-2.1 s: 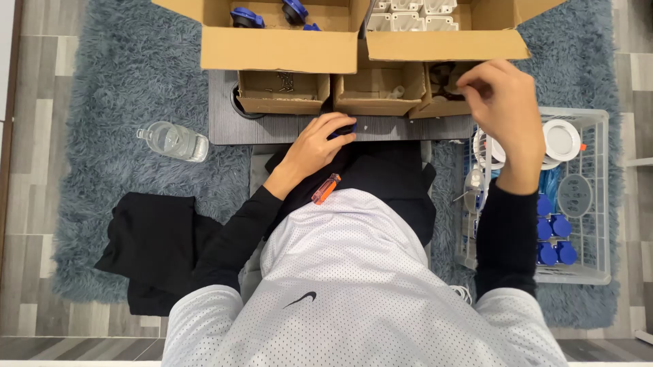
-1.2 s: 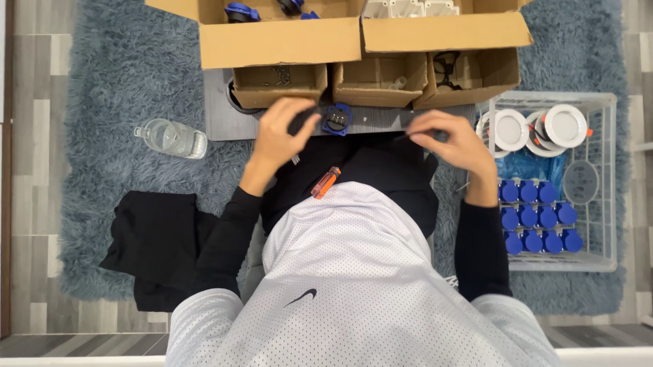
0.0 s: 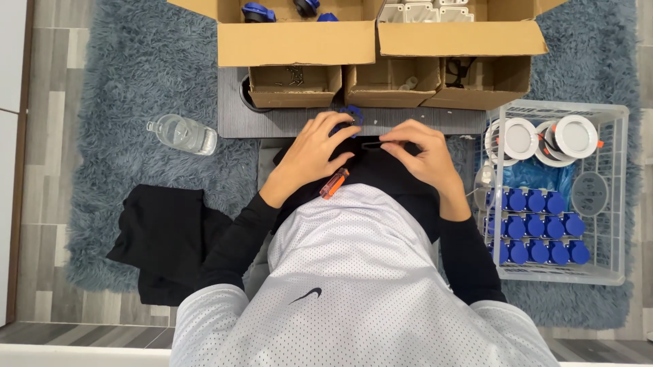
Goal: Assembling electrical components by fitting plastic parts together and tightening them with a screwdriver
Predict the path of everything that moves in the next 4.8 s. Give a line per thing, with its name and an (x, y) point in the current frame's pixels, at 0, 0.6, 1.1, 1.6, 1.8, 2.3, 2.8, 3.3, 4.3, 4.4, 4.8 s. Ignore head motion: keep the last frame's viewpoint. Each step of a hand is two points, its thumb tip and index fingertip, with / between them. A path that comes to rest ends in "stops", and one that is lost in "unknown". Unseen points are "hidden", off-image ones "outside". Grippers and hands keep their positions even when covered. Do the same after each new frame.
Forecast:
blue socket cover with black terminal base: (350, 118) (351, 122) (353, 121) (355, 121) (353, 121) (352, 123) (350, 121) (351, 121) (349, 120) (352, 123) (355, 132)
black rubber gasket: (373, 144) (389, 139) (381, 127) (356, 125) (353, 123) (352, 124) (350, 123) (351, 123) (349, 121) (352, 124) (356, 135)
left hand: (351, 154)/(357, 130) (349, 138)/(355, 123) (355, 138)/(353, 114) (345, 127)/(349, 126) (342, 126)/(344, 127) (341, 128)/(344, 129) (341, 129)/(343, 131) (340, 131)/(341, 132) (347, 135)/(335, 105) (351, 138)/(338, 110) (349, 144)/(349, 122)
right hand: (385, 145)/(382, 137) (400, 133)/(400, 127) (397, 130)/(398, 126) (364, 130)/(364, 127) (363, 128)/(361, 126) (364, 128)/(362, 126) (362, 128)/(360, 127) (363, 130)/(361, 128) (365, 135)/(362, 130) (367, 124)/(366, 111) (370, 126)/(367, 122)

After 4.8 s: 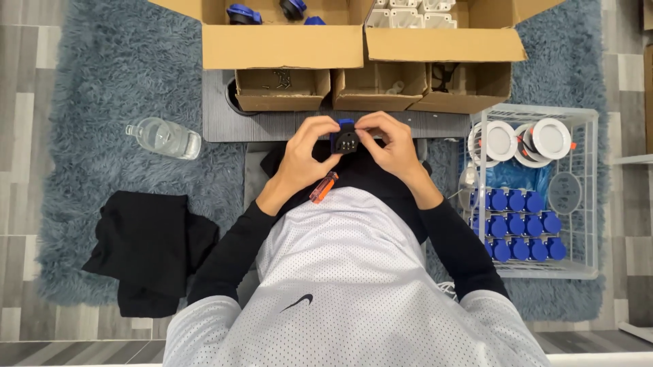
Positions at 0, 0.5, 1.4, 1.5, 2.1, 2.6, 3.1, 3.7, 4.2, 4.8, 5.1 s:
blue socket cover with black terminal base: (345, 138) (348, 143) (343, 145) (342, 144) (331, 144) (316, 132) (331, 163) (347, 170) (334, 163) (316, 144) (319, 149)
black rubber gasket: (346, 141) (348, 145) (345, 147) (344, 146) (333, 146) (319, 133) hidden hidden hidden hidden hidden
white plastic socket housing: (438, 4) (438, 4) (438, 4) (438, 4) outside (449, 32) (347, 174) (361, 172) (346, 158) (340, 140) (342, 146)
left hand: (340, 150)/(339, 127) (336, 140)/(341, 135) (328, 148)/(337, 121) (326, 149)/(335, 122) (318, 151)/(323, 122) (315, 151)/(311, 109) (341, 184)/(336, 147) (352, 189)/(350, 156) (348, 168)/(346, 130) (326, 139)/(329, 121) (328, 149)/(329, 128)
right hand: (360, 131)/(357, 128) (362, 133)/(357, 131) outside (454, 11)/outside (462, 13)/outside (460, 69)/(470, 47) (339, 191)/(350, 150) (345, 181)/(360, 147) (339, 177)/(346, 148) (389, 90)/(388, 87) (375, 90)/(379, 105)

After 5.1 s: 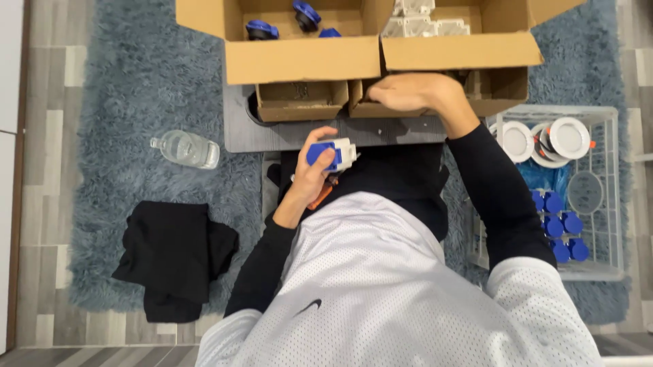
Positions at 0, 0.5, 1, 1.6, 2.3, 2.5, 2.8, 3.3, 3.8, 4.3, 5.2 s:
blue socket cover with black terminal base: (323, 155) (320, 159) (312, 154) (316, 157) (330, 166) (339, 177) (356, 187) (319, 148) (333, 136) (336, 127) (336, 130)
white plastic socket housing: (344, 153) (340, 155) (332, 151) (333, 153) (335, 153) (338, 159) (350, 165) (332, 144) (326, 146) (331, 139) (333, 142)
small translucent white plug: hidden hidden (384, 88) (346, 153) (352, 158) (356, 160) (351, 153) (342, 141) hidden hidden hidden
orange-handled screwdriver: (322, 194) (322, 194) (322, 194) (322, 194) hidden hidden hidden hidden (353, 184) (419, 113) (378, 76)
left hand: (333, 155)/(333, 134) (331, 158)/(333, 136) (322, 153)/(324, 135) (327, 152)/(327, 135) (349, 173)/(338, 143) (361, 182)/(342, 147) (374, 190)/(356, 155) (347, 168)/(324, 127) (340, 152)/(326, 120) (345, 144)/(326, 122) (300, 104)/(285, 79)
right hand: (377, 94)/(382, 109) (370, 89)/(383, 99) (387, 95)/(387, 85) (351, 160)/(347, 151) (352, 168)/(355, 161) (355, 166)/(359, 158) (366, 156)/(366, 158) (340, 187)/(337, 168) (355, 188)/(348, 175) (428, 103)/(473, 87) (381, 72)/(409, 53)

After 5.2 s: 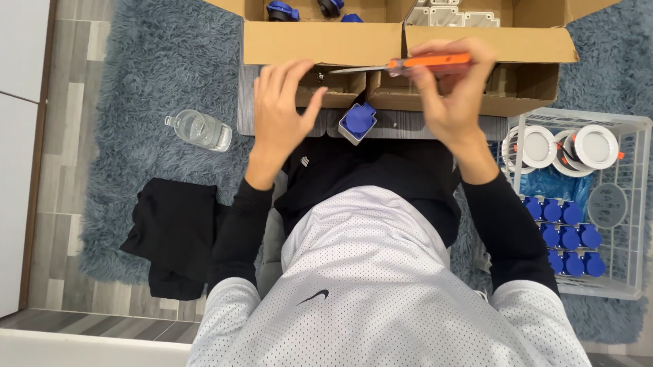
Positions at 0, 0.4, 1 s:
orange-handled screwdriver: (428, 64) (459, 55) (474, 50)
left hand: (325, 91)/(313, 64) (327, 77)/(325, 68) (329, 75)/(324, 69)
right hand: (415, 65)/(449, 46) (445, 54)/(486, 38) (461, 46)/(506, 29)

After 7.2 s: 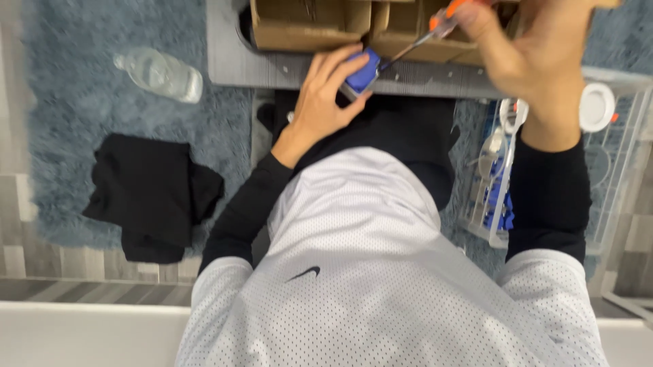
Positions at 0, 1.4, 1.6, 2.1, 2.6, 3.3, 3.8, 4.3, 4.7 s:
orange-handled screwdriver: (454, 12) outside outside outside outside outside (442, 4) (442, 10) (441, 15)
right hand: (454, 8)/outside (422, 32)/outside (390, 8)/outside (437, 28)/outside outside (382, 1)/outside (411, 22)/outside (442, 35)/outside (409, 5)/outside

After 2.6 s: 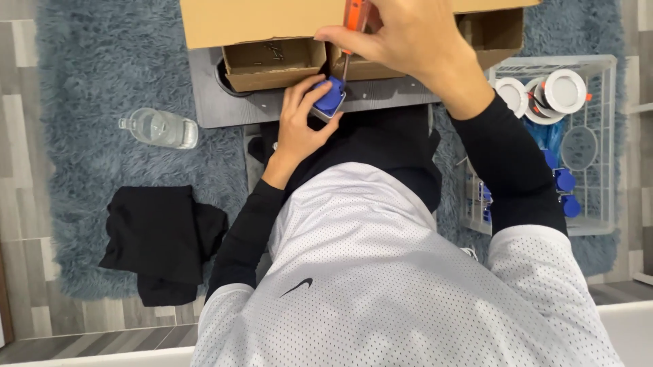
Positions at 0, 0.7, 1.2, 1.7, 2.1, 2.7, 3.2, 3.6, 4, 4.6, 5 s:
orange-handled screwdriver: (355, 16) (364, 20) (369, 27) (367, 33) (368, 37) (373, 28) (359, 29) (349, 36) (348, 37) (390, 19) (421, 9)
left hand: (339, 114)/(330, 84) (339, 114)/(329, 84) (338, 113)/(328, 84) (342, 117)/(330, 84) (346, 120)/(332, 86) (345, 121)/(332, 88) (330, 124)/(330, 90) (341, 117)/(322, 86) (295, 67)/(282, 43) (291, 67)/(281, 46) (282, 57)/(279, 49)
right hand: (321, 31)/(364, 7) (321, 35)/(361, 5) (348, 47)/outside (375, 52)/(353, 12) (344, 34)/outside (351, 38)/outside (348, 35)/(363, 1) (340, 45)/(353, 14) (339, 47)/(350, 15) (379, 25)/outside (410, 13)/outside

